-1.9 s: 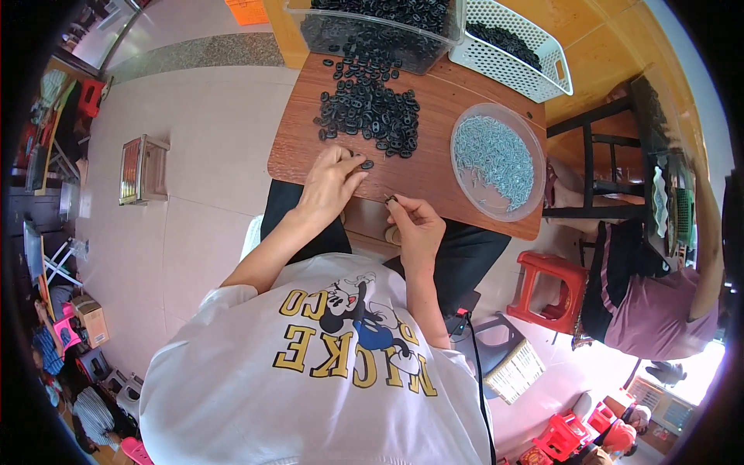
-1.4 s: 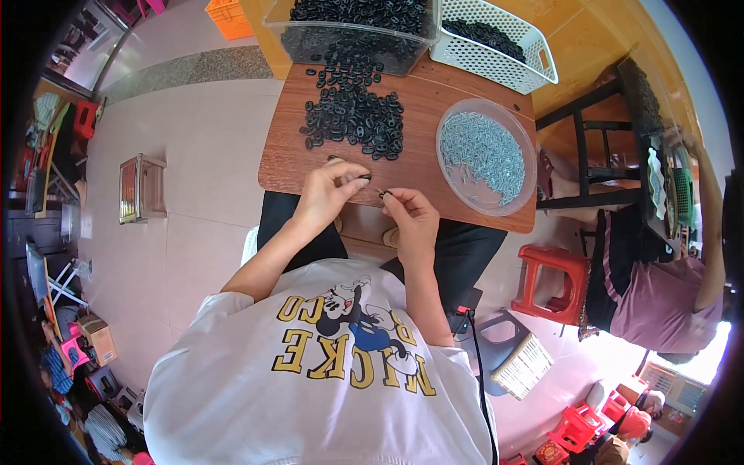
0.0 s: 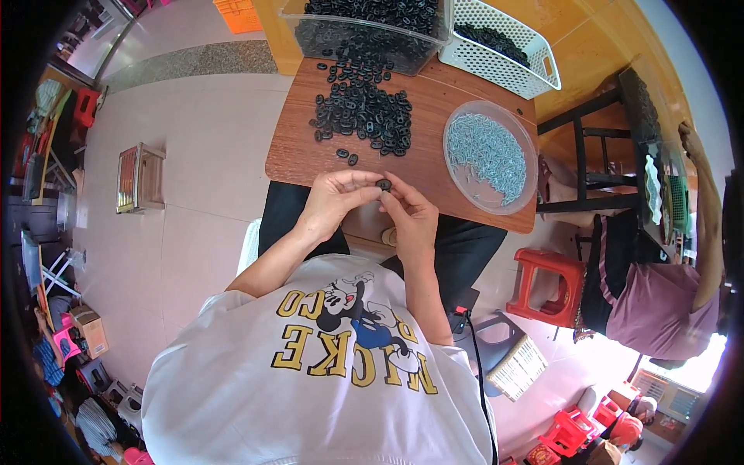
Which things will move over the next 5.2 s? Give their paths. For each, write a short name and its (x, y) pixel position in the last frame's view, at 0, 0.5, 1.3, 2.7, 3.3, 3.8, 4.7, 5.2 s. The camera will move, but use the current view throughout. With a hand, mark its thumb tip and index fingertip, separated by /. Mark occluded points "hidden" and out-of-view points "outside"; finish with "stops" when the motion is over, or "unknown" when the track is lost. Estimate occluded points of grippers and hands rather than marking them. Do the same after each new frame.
small black plastic piece: hidden hidden hidden hidden (442, 190) (419, 201) (382, 190) (390, 179)
left hand: (373, 190)/(380, 176) (371, 202)/(376, 185) (362, 192)/(368, 171) (291, 146)/(294, 138) (378, 154)/(371, 151) (380, 168)/(379, 165) (368, 181)/(371, 174) (378, 171)/(379, 165)
right hand: (381, 197)/(387, 173) (381, 203)/(384, 182) (383, 186)/(384, 173) (325, 116)/(325, 112) (446, 194)/(447, 185) (421, 203)/(421, 190) (387, 194)/(387, 184) (395, 184)/(395, 176)

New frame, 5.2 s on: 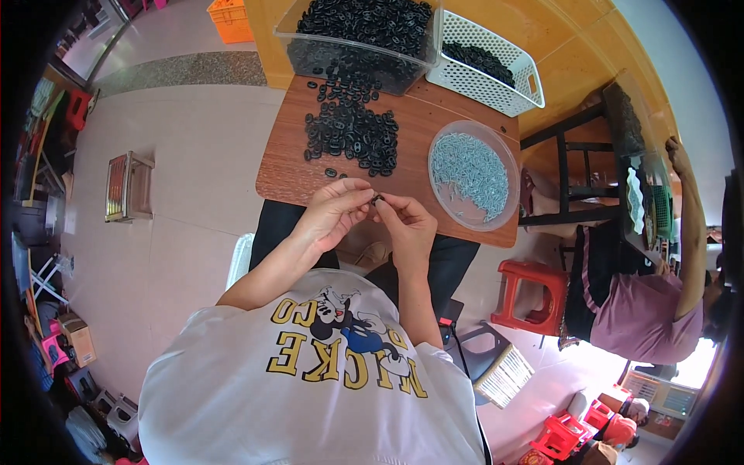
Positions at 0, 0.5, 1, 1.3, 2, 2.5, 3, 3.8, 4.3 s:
black oval plastic piece: (343, 176) (343, 176) (343, 176) (341, 177) (361, 182) (363, 185) (358, 193) (355, 188) (365, 192)
left hand: (364, 192)/(365, 185) (367, 194)/(367, 188) (360, 202)/(361, 194) (340, 184)/(340, 171) (350, 180)/(357, 175) (356, 194)/(359, 179) (349, 193)/(357, 183) (348, 191)/(355, 179) (355, 199)/(359, 188)

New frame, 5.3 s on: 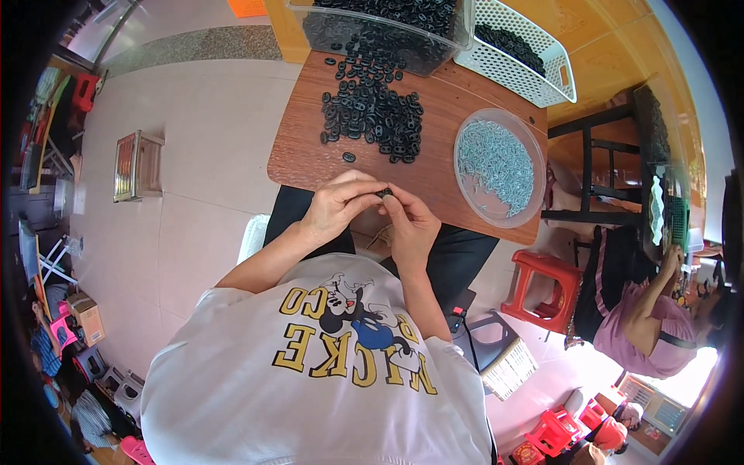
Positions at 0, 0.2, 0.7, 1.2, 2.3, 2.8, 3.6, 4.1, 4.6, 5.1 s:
small black plastic piece: hidden hidden hidden hidden hidden hidden (390, 118) (420, 194) (435, 243) (440, 242)
left hand: (374, 201)/(382, 185) (377, 200)/(387, 182) (333, 160)/(336, 148) (347, 164)/(351, 152) (359, 175)/(362, 157) (374, 185)/(375, 155) (358, 169)/(352, 146) (378, 163)/(382, 147) (472, 177)/(473, 174) (469, 178)/(471, 174)
right hand: (387, 199)/(390, 183) (390, 196)/(391, 181) (501, 84)/(504, 74) (483, 167)/(483, 155) (388, 170)/(394, 150) (400, 124)/(403, 116) (392, 125)/(392, 114) (421, 195)/(421, 189) (436, 244)/(437, 238) (440, 245)/(442, 238)

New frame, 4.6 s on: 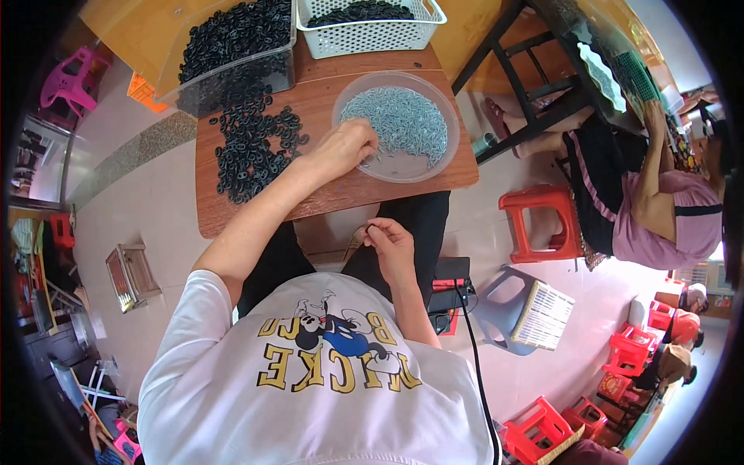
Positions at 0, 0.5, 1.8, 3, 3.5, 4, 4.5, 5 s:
small black plastic piece: (369, 228) (374, 225) (332, 187) (336, 192) (329, 197) (321, 207) (327, 193) (322, 201)
left hand: (370, 148)/(370, 145) (374, 151)/(374, 147) (317, 182)/(327, 183) (323, 194)/(328, 191) (320, 199)/(319, 186) (308, 208)/(309, 192) (307, 191)/(312, 177) (310, 201)/(311, 182)
right hand: (370, 229)/(369, 223) (376, 227)/(374, 220) (337, 192)/(335, 185) (336, 198)/(335, 195) (335, 200)/(336, 195) (328, 210)/(327, 206) (332, 197)/(332, 189) (328, 207)/(327, 200)

